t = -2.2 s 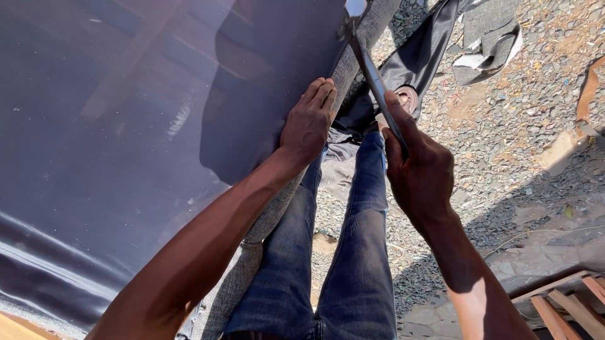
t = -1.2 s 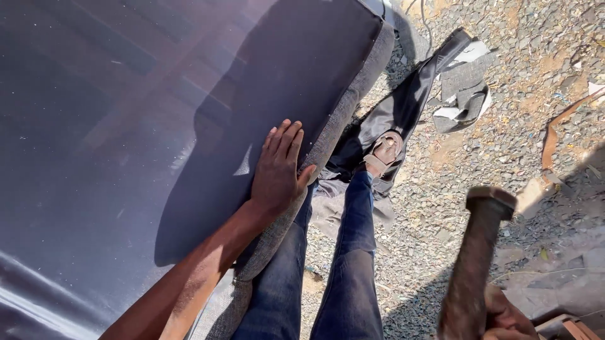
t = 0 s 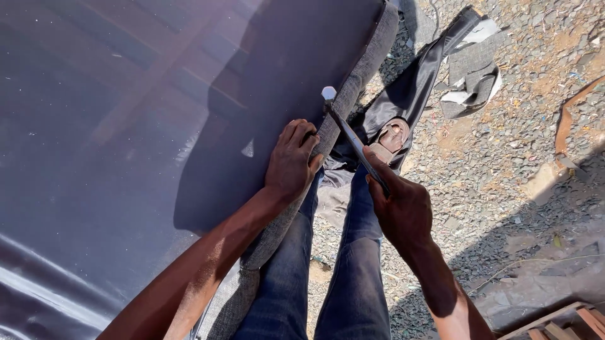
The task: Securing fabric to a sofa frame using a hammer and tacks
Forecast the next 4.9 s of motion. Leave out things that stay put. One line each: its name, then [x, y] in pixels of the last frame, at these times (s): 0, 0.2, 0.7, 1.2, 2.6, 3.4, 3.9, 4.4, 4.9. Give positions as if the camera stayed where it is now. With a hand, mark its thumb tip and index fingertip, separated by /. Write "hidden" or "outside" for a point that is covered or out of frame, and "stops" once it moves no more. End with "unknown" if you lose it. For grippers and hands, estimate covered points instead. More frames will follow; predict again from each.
metal hammer with bolt head: [350, 135] [451, 96] [399, 152] [536, 274] [421, 91] [386, 86] [390, 97] [551, 291] [410, 72]
left hand: [321, 159]/[319, 143] [325, 158]/[319, 140] [339, 136]/[333, 96] [351, 98]/[348, 80] [349, 136]/[350, 91] [345, 135]/[349, 97] [345, 132]/[349, 97] [348, 131]/[355, 81] [347, 133]/[359, 82]
right hand: [372, 180]/[366, 153] [422, 173]/[458, 146] [421, 230]/[420, 184] [491, 317]/[475, 296] [413, 147]/[428, 114] [392, 136]/[394, 107] [400, 145]/[403, 116] [535, 331]/[493, 310] [414, 119]/[422, 91]

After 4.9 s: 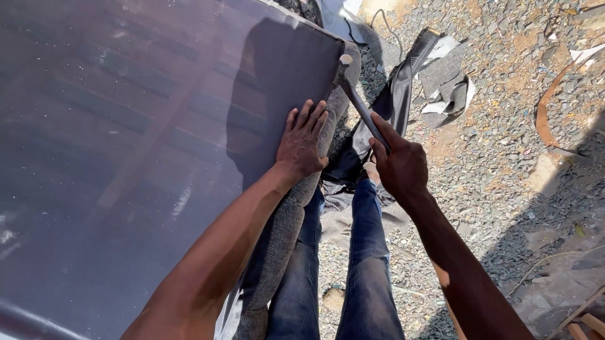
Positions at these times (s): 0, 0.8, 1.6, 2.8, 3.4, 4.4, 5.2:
metal hammer with bolt head: [359, 102] [349, 108] [391, 189] [304, 291] [410, 306] [337, 284] [333, 312]
left hand: [325, 160]/[326, 114] [327, 158]/[330, 114] [360, 228]/[359, 229] [242, 257]/[236, 242] [256, 289]/[256, 282] [227, 269]/[226, 251] [249, 319]/[254, 307]
right hand: [372, 141]/[373, 116] [368, 135]/[367, 113] [405, 229]/[408, 204] outside/[315, 307] outside/[412, 318] [321, 332]/[323, 317] outside

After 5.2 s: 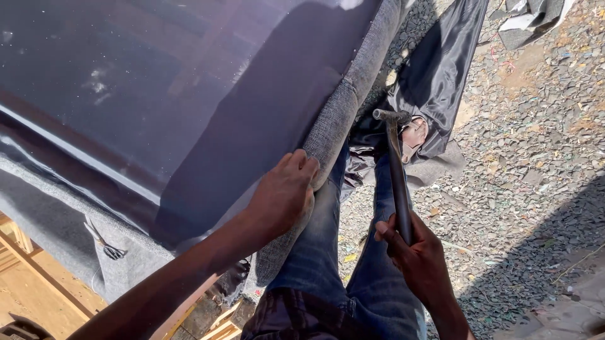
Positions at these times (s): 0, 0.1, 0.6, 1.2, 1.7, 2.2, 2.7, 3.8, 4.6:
metal hammer with bolt head: [397, 170] [399, 168] [429, 251] [399, 188] [362, 152] [326, 158] [325, 155] [415, 241] [339, 114]
left hand: [306, 185]/[312, 174] [304, 160]/[298, 139] [291, 144]/[288, 126] [299, 153]/[303, 159] [290, 153]/[296, 155] [297, 157]/[300, 158] [298, 162]/[299, 153] [324, 166]/[304, 128] [320, 166]/[325, 130]
right hand: [377, 225]/[384, 235] [379, 225]/[387, 234] [467, 304]/[422, 292] [421, 265]/[392, 229] [377, 213]/[386, 175] [353, 213]/[347, 174] [354, 207]/[345, 172] [459, 308]/[438, 267] [364, 172]/[361, 139]

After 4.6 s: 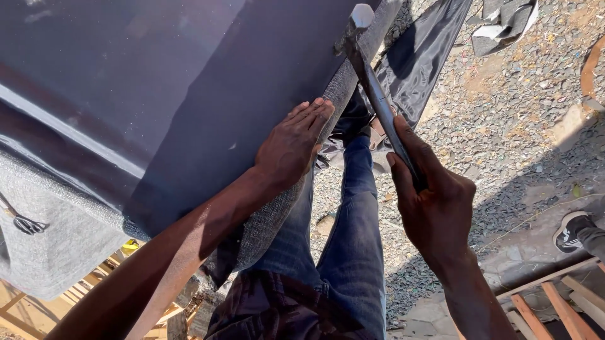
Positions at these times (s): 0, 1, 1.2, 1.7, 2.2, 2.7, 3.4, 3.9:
metal hammer with bolt head: [375, 94] [487, 246] [535, 262] [392, 72] [370, 86] [405, 143] [429, 186] outside
left hand: [320, 148]/[334, 109] [332, 145]/[325, 79] [333, 144]/[334, 79] [324, 133]/[338, 90] [325, 133]/[341, 93] [273, 144]/[274, 142] [269, 187]/[265, 180] [271, 186]/[260, 165]
right hand: [390, 159]/[397, 125] [468, 255]/[454, 247] [540, 297]/[479, 276] [399, 134]/[407, 99] [384, 140]/[386, 112] [409, 197]/[423, 166] [451, 253]/[449, 206] outside/[424, 331]

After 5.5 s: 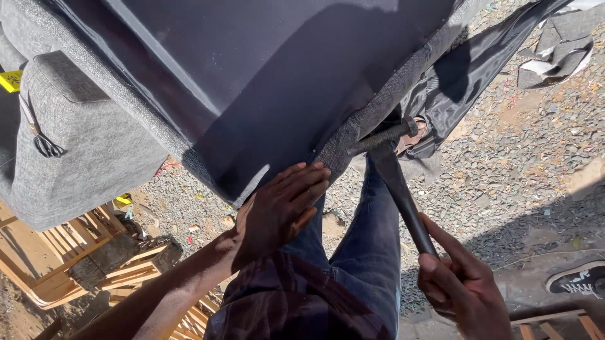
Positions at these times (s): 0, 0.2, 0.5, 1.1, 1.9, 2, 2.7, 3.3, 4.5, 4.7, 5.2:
metal hammer with bolt head: [397, 184] [443, 227] [547, 323] [413, 132] [438, 115] [413, 134] [450, 188] [374, 152] [370, 163] [369, 163] [388, 160]
left hand: [318, 205]/[330, 178] [338, 172]/[330, 114] [344, 172]/[352, 116] [344, 168]/[355, 122] [341, 172]/[353, 138] [340, 175]/[350, 154] [332, 193]/[338, 141] [325, 194]/[338, 150] [325, 202]/[328, 151] stops

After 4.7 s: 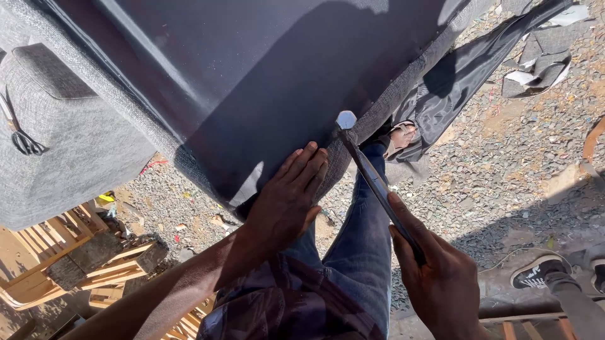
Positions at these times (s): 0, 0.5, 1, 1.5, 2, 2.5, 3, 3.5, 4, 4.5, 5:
metal hammer with bolt head: [369, 172] [388, 170] [453, 159] [361, 180] [547, 325] [412, 161] [434, 160] [425, 148] [393, 156] [523, 305] [503, 237]
left hand: [321, 206]/[329, 159] [318, 205]/[327, 159] [317, 206]/[326, 160] [320, 209]/[327, 164] [341, 190]/[348, 129] [333, 188]/[340, 138] [334, 189]/[337, 141] [333, 192]/[337, 146] [331, 190]/[337, 145] [344, 185]/[358, 120] [351, 180]/[367, 121]
right hand: [393, 235]/[396, 201] [408, 234]/[416, 206] [432, 255]/[478, 231] [378, 230]/[381, 202] [495, 305]/[484, 304] [418, 222]/[434, 191] [436, 226]/[462, 200] [437, 216]/[453, 185] [414, 210]/[430, 185] [520, 316]/[500, 282] [495, 293]/[494, 251]

